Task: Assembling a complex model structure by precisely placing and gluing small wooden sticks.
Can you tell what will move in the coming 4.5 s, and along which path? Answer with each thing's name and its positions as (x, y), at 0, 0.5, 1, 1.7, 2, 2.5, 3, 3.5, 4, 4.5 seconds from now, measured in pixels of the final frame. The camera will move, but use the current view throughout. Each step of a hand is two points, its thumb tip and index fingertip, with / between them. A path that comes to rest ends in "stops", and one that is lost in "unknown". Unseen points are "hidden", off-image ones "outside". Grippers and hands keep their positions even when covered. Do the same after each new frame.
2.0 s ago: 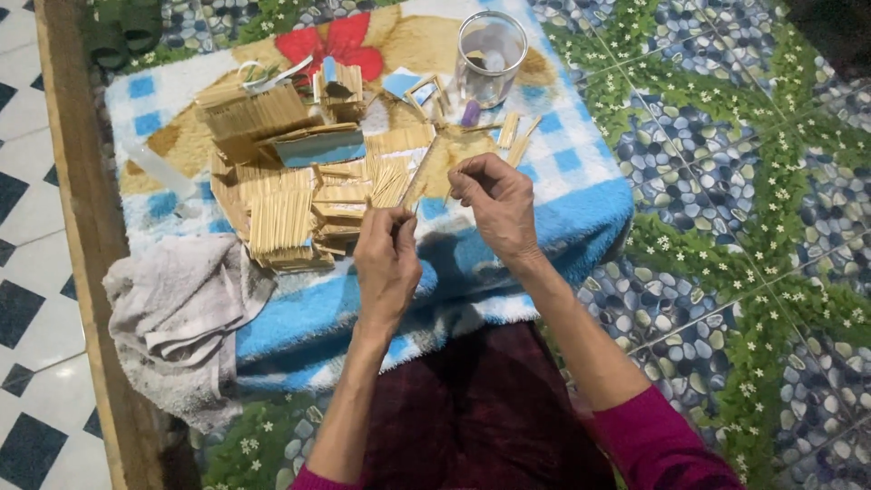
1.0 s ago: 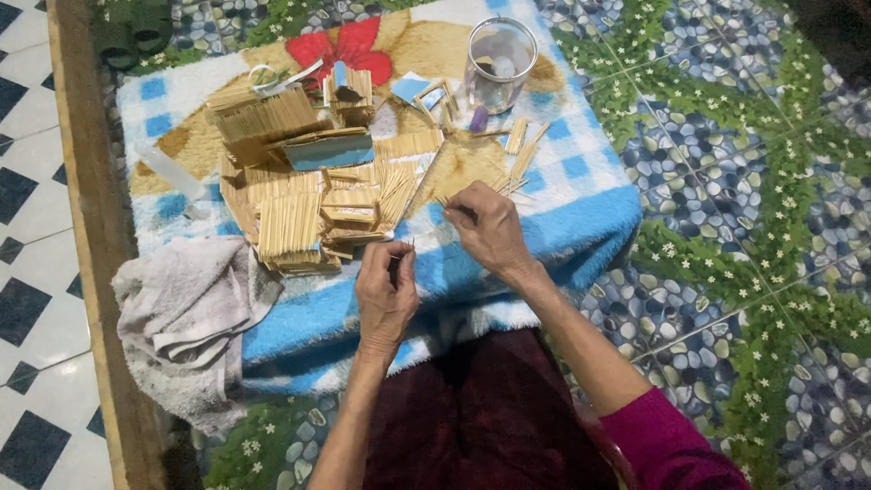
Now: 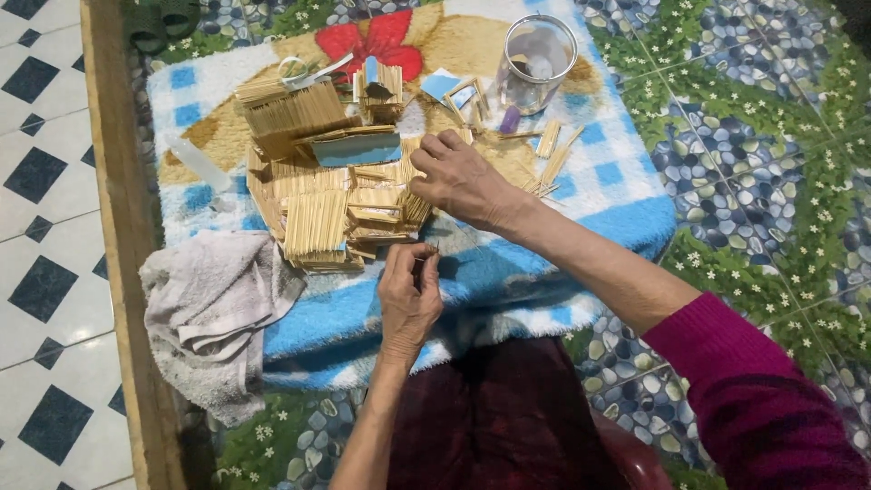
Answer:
right hand: (417, 178)/(426, 186) (477, 196)/(477, 205) (456, 206)/(456, 210) (439, 201)/(422, 209) (454, 173)/(430, 181) (444, 172)/(407, 178) (446, 168)/(426, 176) (452, 195)/(447, 211) (449, 202)/(433, 218) (433, 248)/(424, 246)

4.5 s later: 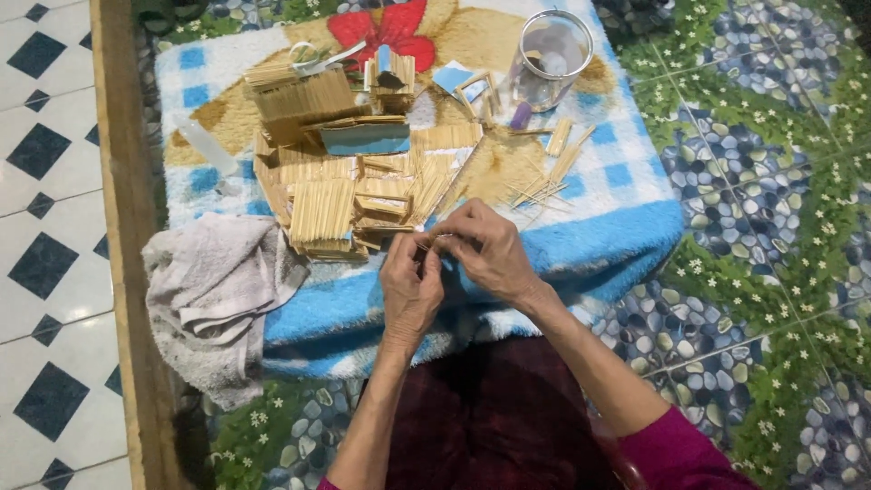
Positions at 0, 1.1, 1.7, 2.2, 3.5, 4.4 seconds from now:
long flat wooden strip: (569, 155) (569, 155) (569, 155) (569, 155) (569, 155) (592, 146)
left hand: (434, 244)/(434, 244) (435, 242)/(437, 245) (439, 244)/(440, 243) (437, 250)/(438, 240) (443, 239)/(435, 230) (531, 233)/(535, 193)
right hand: (439, 236)/(431, 233) (445, 166)/(448, 172) (433, 177)/(433, 182) (433, 241)/(431, 227) (503, 166)/(498, 165) (588, 126)/(595, 122)

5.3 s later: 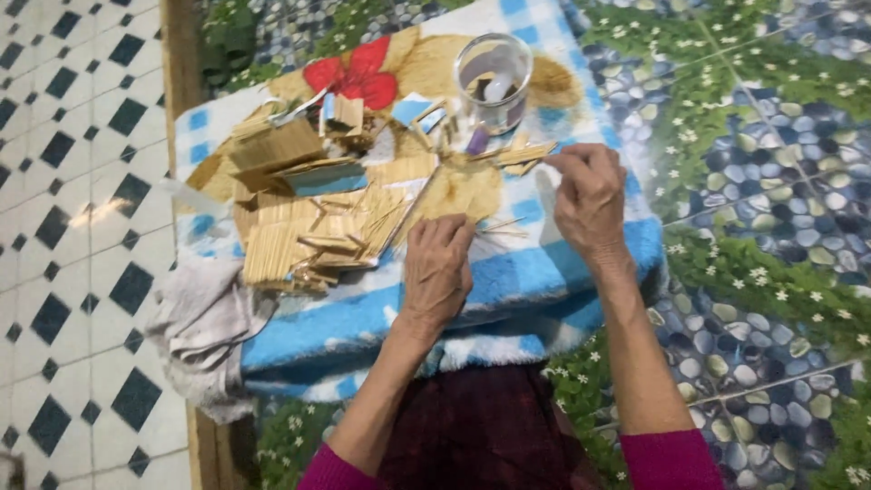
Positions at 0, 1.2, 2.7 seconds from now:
loose pile of toothpicks: (380, 215) (412, 222) (424, 228)
left hand: (458, 250)/(472, 233) (382, 232)/(383, 211) (377, 212)/(395, 211)

